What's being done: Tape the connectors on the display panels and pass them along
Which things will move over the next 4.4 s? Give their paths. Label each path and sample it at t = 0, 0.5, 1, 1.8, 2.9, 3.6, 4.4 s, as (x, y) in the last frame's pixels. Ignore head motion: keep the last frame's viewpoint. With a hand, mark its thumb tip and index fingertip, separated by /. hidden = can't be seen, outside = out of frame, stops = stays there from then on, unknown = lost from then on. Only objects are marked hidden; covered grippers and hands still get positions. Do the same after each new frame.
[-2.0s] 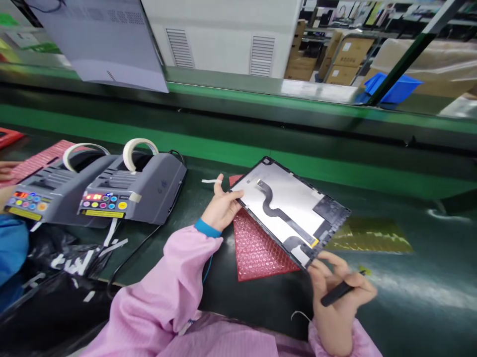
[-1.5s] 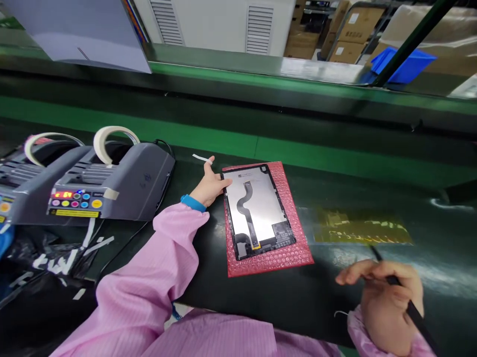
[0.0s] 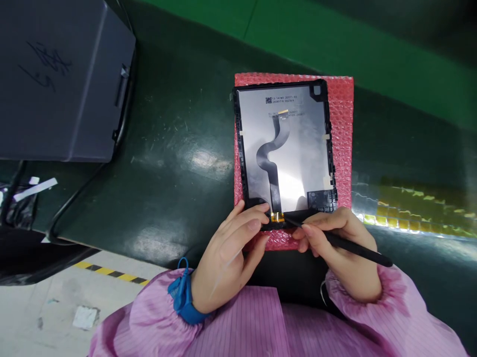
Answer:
display panel with flex cable: (285, 154) (285, 154) (285, 154) (285, 154) (285, 154) (288, 161) outside
red bubble wrap bag: (294, 162) (294, 162) (294, 162) (294, 162) (294, 162) (300, 175) outside
black tweezers: (341, 242) (341, 243) (411, 295) (300, 161) (341, 110) (355, 130) outside
white tape strip: hidden (259, 278) (308, 306) (263, 160) (264, 155) (264, 155) hidden
left hand: (260, 237)/(269, 215) (259, 239)/(281, 223) (273, 271)/(305, 273) (278, 228)/(278, 204) (279, 230)/(279, 202) (275, 230)/(287, 194) (279, 240)/(294, 207)
right hand: (301, 230)/(319, 240) (300, 230)/(316, 238) (367, 316)/(362, 284) (255, 167)/(291, 160) (304, 97)/(343, 102) (321, 132)/(352, 124) outside

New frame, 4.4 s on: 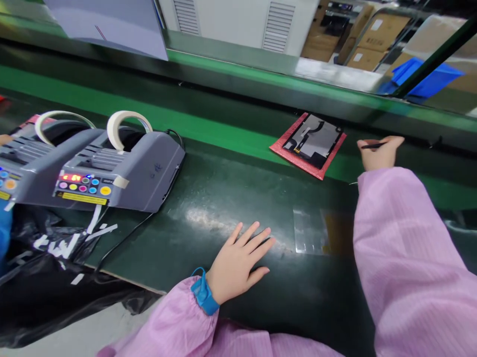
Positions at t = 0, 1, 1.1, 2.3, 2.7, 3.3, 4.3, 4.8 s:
display panel with flex cable: hidden outside outside outside outside outside hidden (326, 138)
red bubble wrap bag: hidden outside outside outside outside outside hidden (317, 142)
black tweezers: (374, 146) (369, 275) (368, 275) (393, 277) (401, 276) (409, 275) hidden (336, 161)
white tape strip: (95, 218) (95, 218) (95, 218) (95, 218) (92, 221) (177, 211) (224, 184) (281, 177)
left hand: (268, 270)/(275, 242) (309, 270)/(323, 252) (309, 270)/(323, 252) (279, 246)/(290, 235) (98, 222)/(134, 224) (187, 217)/(181, 218) (242, 207)/(226, 178) (322, 211)/(285, 173)
right hand: (356, 147)/(385, 140) (345, 259)/(351, 265) (345, 258)/(351, 265) (371, 259)/(372, 268) unknown

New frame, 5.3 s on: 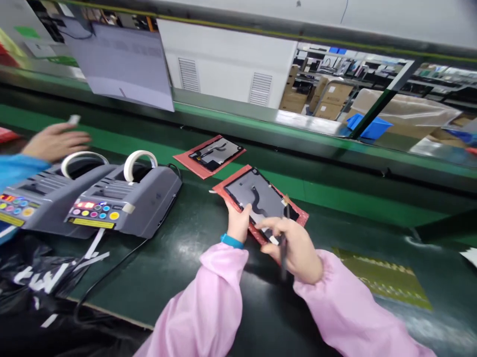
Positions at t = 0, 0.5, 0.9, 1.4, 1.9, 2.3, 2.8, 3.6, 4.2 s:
display panel with flex cable: (261, 201) (264, 219) (262, 214) stops
red bubble wrap bag: (258, 205) (264, 228) (262, 220) stops
black tweezers: (284, 243) (307, 248) (297, 252) (295, 256) (294, 255) (295, 256) (295, 256) (295, 233) (266, 207)
white tape strip: (244, 191) (224, 182) (248, 223) (259, 233) (257, 226) (257, 227) (257, 227) (266, 222) (246, 210)
right hand: (261, 249)/(267, 238) (297, 237)/(292, 243) (280, 247)/(289, 254) (278, 255)/(285, 256) (278, 255)/(285, 255) (278, 256)/(286, 257) (277, 255)/(285, 256) (274, 240)/(282, 232) (246, 213)/(266, 209)

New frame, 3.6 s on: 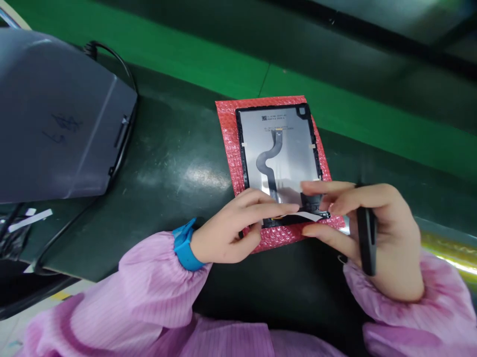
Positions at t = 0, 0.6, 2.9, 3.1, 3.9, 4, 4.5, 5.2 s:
display panel with flex cable: hidden hidden hidden outside (299, 192) (289, 195) (294, 208) (297, 205)
red bubble wrap bag: hidden hidden hidden outside (307, 192) (297, 193) (302, 206) (305, 201)
black tweezers: (367, 236) (294, 157) hidden hidden (423, 260) (401, 251) (398, 242) (411, 274)
white tape strip: (307, 215) (261, 167) hidden hidden hidden hidden hidden hidden
left hand: (256, 223)/(305, 214) (230, 189)/(254, 183) (245, 182)/(259, 175) (272, 184)/(285, 179) (297, 203)/(289, 169) (287, 209)/(277, 172) (290, 219)/(271, 187) (276, 260)/(293, 234)
right hand: (305, 231)/(330, 222) (251, 166)/(292, 159) unknown

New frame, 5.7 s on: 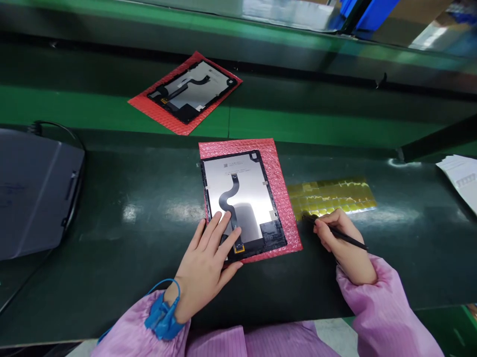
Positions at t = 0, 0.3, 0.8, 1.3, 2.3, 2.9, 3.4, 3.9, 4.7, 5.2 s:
black tweezers: (338, 233) (339, 230) (343, 239) (285, 262) (278, 264) (278, 265) (279, 266) (278, 268) (289, 263) (292, 257)
small yellow tape piece: hidden (303, 217) (304, 222) (248, 250) (241, 251) stops
left hand: (238, 257)/(240, 229) (239, 257)/(242, 228) (237, 258)/(240, 231) (228, 268)/(238, 254) (227, 266)/(237, 254) (227, 265)/(237, 255) (227, 265)/(237, 254) (228, 265)/(237, 255) (224, 266)/(243, 253) (214, 271)/(226, 244)
right hand: (314, 223)/(321, 228) (313, 218)/(322, 228) (328, 225)/(336, 237) (264, 258)/(279, 266) (257, 252)/(267, 265) (258, 252)/(268, 265) (259, 254)/(267, 267) (257, 255)/(265, 267) (271, 248)/(277, 259) (286, 245)/(289, 255)

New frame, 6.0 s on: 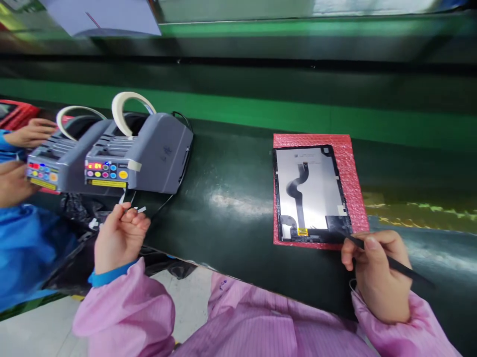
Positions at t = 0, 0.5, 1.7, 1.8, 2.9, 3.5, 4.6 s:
display panel with flex cable: (310, 194) (310, 194) (310, 194) (310, 194) (310, 194) (305, 191) (310, 91)
red bubble wrap bag: (318, 190) (318, 190) (318, 190) (318, 190) (318, 190) (315, 188) (314, 95)
black tweezers: (388, 261) (365, 261) (305, 174) (305, 174) (344, 135) (337, 134) hidden
white tape strip: (122, 198) (313, 254) (291, 183) (291, 184) (288, 187) (288, 187) hidden
left hand: (120, 198)/(132, 214) (306, 272)/(326, 268) (302, 224)/(298, 204) (302, 223)/(298, 204) (299, 224)/(300, 203) (294, 223)/(301, 203) (291, 217)/(296, 196)
right hand: (365, 238)/(363, 245) (323, 252)/(343, 257) (287, 188)/(301, 177) (288, 188)/(301, 177) (316, 143)/(340, 136) (311, 144)/(338, 130) unknown

